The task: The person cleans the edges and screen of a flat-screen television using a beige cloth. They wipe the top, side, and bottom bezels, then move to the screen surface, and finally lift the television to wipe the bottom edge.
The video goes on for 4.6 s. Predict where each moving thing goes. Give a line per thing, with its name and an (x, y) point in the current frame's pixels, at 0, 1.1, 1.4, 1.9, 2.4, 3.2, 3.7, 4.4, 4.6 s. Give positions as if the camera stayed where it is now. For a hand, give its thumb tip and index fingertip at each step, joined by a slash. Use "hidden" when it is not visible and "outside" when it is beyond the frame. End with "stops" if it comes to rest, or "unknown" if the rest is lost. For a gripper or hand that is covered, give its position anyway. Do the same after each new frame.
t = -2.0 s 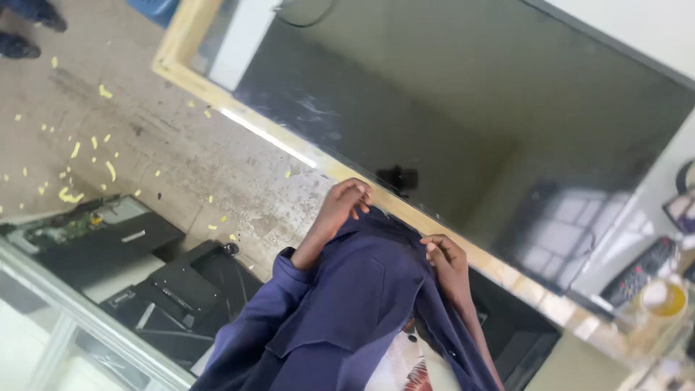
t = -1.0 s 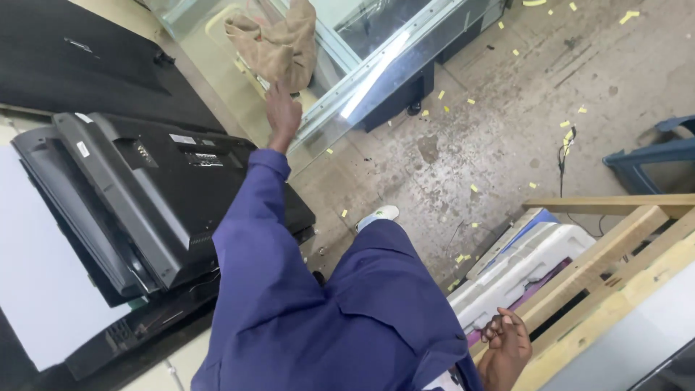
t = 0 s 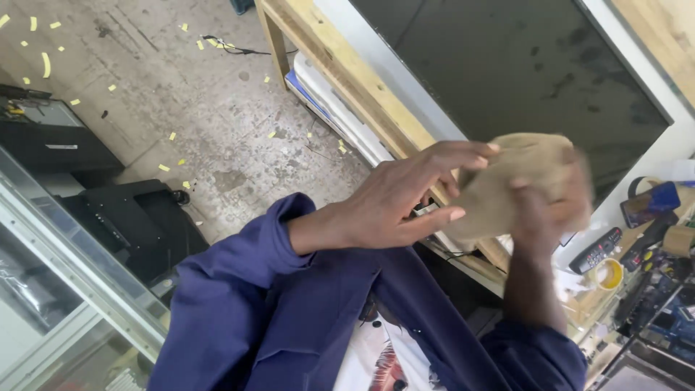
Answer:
beige cloth: (516, 182) outside outside outside outside outside outside outside outside
flat-screen television panel: (510, 71) outside outside outside outside outside outside outside outside
left hand: (462, 209)/(480, 163) (394, 21)/(393, 37) (389, 18)/(390, 35) (387, 13)/(389, 33) (388, 13)/(389, 32) (387, 7)/(391, 28) outside/(381, 13) outside/(377, 6) outside/(377, 7)
right hand: (521, 180)/(560, 152) (437, 76)/(441, 76) (407, 32)/(407, 38) (423, 49)/(421, 56) (417, 30)/(412, 42) (414, 20)/(408, 34) (410, 21)/(401, 28) outside/(386, 9) outside/(389, 10)

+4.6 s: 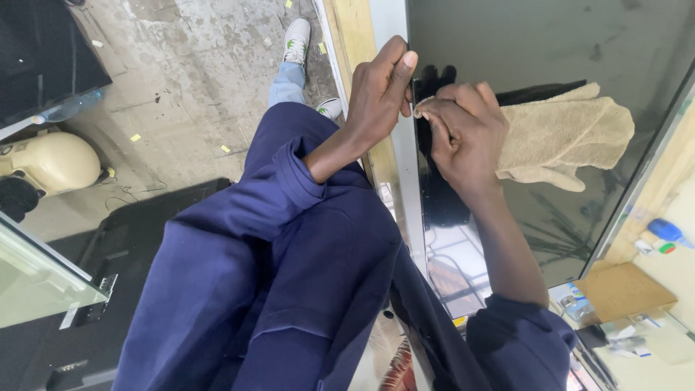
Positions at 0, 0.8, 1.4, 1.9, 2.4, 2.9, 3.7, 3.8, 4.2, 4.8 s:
beige cloth: (556, 133) (554, 136) (555, 131) (555, 133) (558, 141) (558, 150) (559, 172) (563, 178) (566, 181) (570, 167)
flat-screen television panel: (538, 87) (535, 101) (538, 96) (539, 98) (546, 120) (541, 133) (543, 166) (547, 176) (545, 187) (543, 196)
left hand: (415, 60)/(408, 80) (414, 68)/(407, 86) (414, 62)/(403, 85) (414, 60)/(401, 86) (416, 62)/(402, 85) (416, 64)/(404, 87) (412, 71)/(407, 91) (414, 70)/(409, 93) (411, 69)/(416, 86) (410, 75)/(417, 91)
right hand: (433, 101)/(418, 103) (426, 89)/(418, 95) (427, 81)/(417, 84) (424, 84)/(415, 86) (427, 95)/(422, 96) (424, 115)/(424, 114) (429, 174)/(424, 176) (431, 178)/(427, 181) (434, 174)/(429, 176) (450, 159)/(427, 162)

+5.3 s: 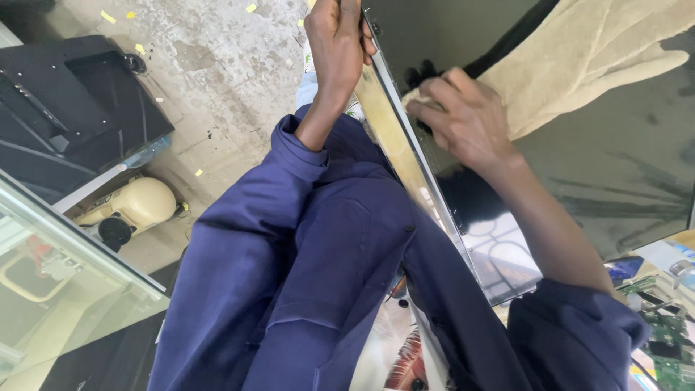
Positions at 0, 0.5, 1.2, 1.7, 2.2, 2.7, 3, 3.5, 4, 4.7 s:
beige cloth: (581, 56) (582, 71) (582, 85) (578, 86) (578, 93) (583, 98) (585, 106) (580, 120) stops
flat-screen television panel: (554, 103) (559, 114) (555, 112) (551, 120) (555, 132) (559, 130) (558, 138) (564, 150) (560, 153) (562, 158)
left hand: outside/(366, 24) outside/(370, 31) outside/(368, 22) (354, 1)/(369, 29) (355, 3)/(369, 38) outside/(368, 36) (392, 54)/(388, 61) (409, 93)/(402, 105) (408, 88)/(401, 104) (408, 87)/(402, 103)
right hand: (439, 97)/(412, 105) (439, 95)/(409, 102) (452, 130)/(420, 133) (447, 122)/(420, 131) (447, 111)/(416, 114) (449, 135)/(425, 139) (448, 113)/(421, 122) (450, 139)/(427, 143) (465, 149)/(433, 146) (446, 128)/(422, 132)

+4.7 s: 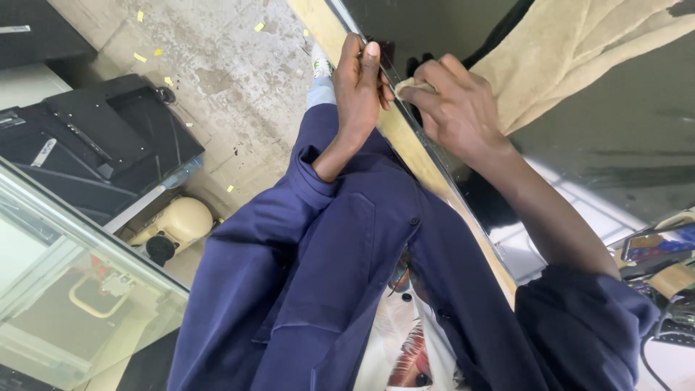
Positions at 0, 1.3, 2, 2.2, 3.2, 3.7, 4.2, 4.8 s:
beige cloth: (565, 49) (561, 71) (546, 95) (554, 112) (560, 144) (566, 160) (565, 166) (553, 171)
flat-screen television panel: (554, 92) (556, 102) (562, 130) (566, 134) (568, 165) (562, 172) (557, 174) (538, 167)
left hand: (375, 46)/(375, 66) (375, 45)/(374, 65) (378, 50)/(378, 65) (377, 50)/(375, 68) (418, 118)/(411, 129) (420, 125)/(412, 132) (418, 128)/(413, 128) (411, 118)/(407, 125)
right hand: (428, 87)/(403, 95) (456, 137)/(433, 137) (441, 116)/(421, 117) (462, 161)/(448, 161) (473, 164)/(449, 163) (478, 176)/(455, 175) (479, 173)/(452, 175) (474, 171)/(447, 170)

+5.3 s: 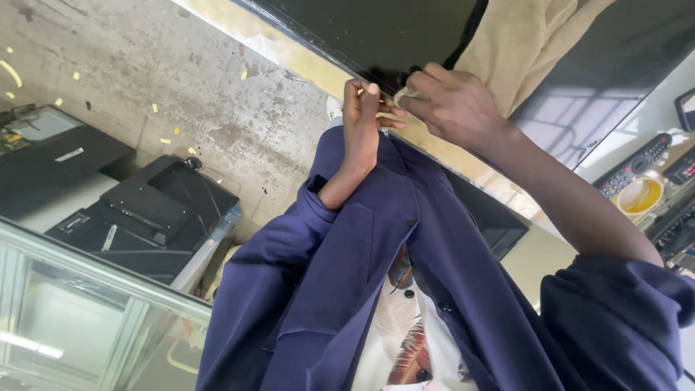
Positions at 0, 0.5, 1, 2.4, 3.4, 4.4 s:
beige cloth: (521, 46) (566, 68) (570, 81) (580, 76) (596, 96) (603, 99)
flat-screen television panel: (500, 49) (535, 73) (535, 92) (537, 78) (538, 94) (538, 96)
left hand: (375, 85)/(372, 93) (397, 97)/(396, 105) (392, 96)/(393, 102) (391, 91)/(392, 98) (447, 127)/(438, 134) (448, 126)/(438, 133)
right hand: (420, 91)/(407, 100) (479, 128)/(470, 136) (515, 143)/(491, 151) (493, 132)/(475, 142) (512, 144)/(502, 158) (499, 153)/(506, 159)

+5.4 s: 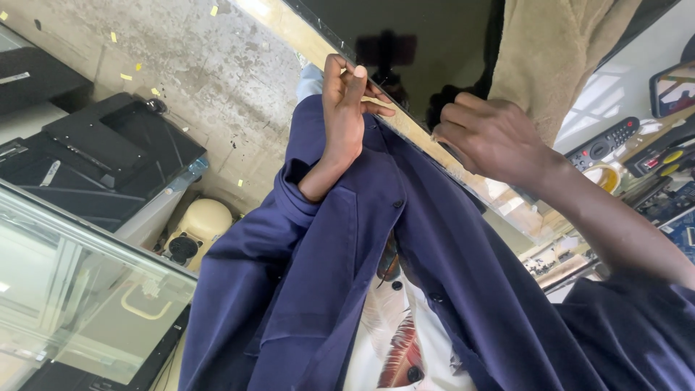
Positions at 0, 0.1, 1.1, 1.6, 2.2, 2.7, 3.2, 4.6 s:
beige cloth: (554, 60) (552, 61) (550, 23) (547, 6) outside outside outside outside
flat-screen television panel: (472, 43) (471, 43) (466, 7) outside outside outside outside outside
left hand: (363, 68)/(356, 78) (363, 68)/(356, 77) (363, 70)/(354, 82) (290, 17)/(305, 29) outside/(279, 13) outside/(274, 8) outside/(272, 5) outside
right hand: (437, 130)/(445, 133) (433, 127)/(443, 131) (397, 103)/(408, 124) (414, 124)/(427, 130) (382, 93)/(394, 101) (319, 34)/(336, 42) (373, 73)/(388, 89) outside/(299, 1)

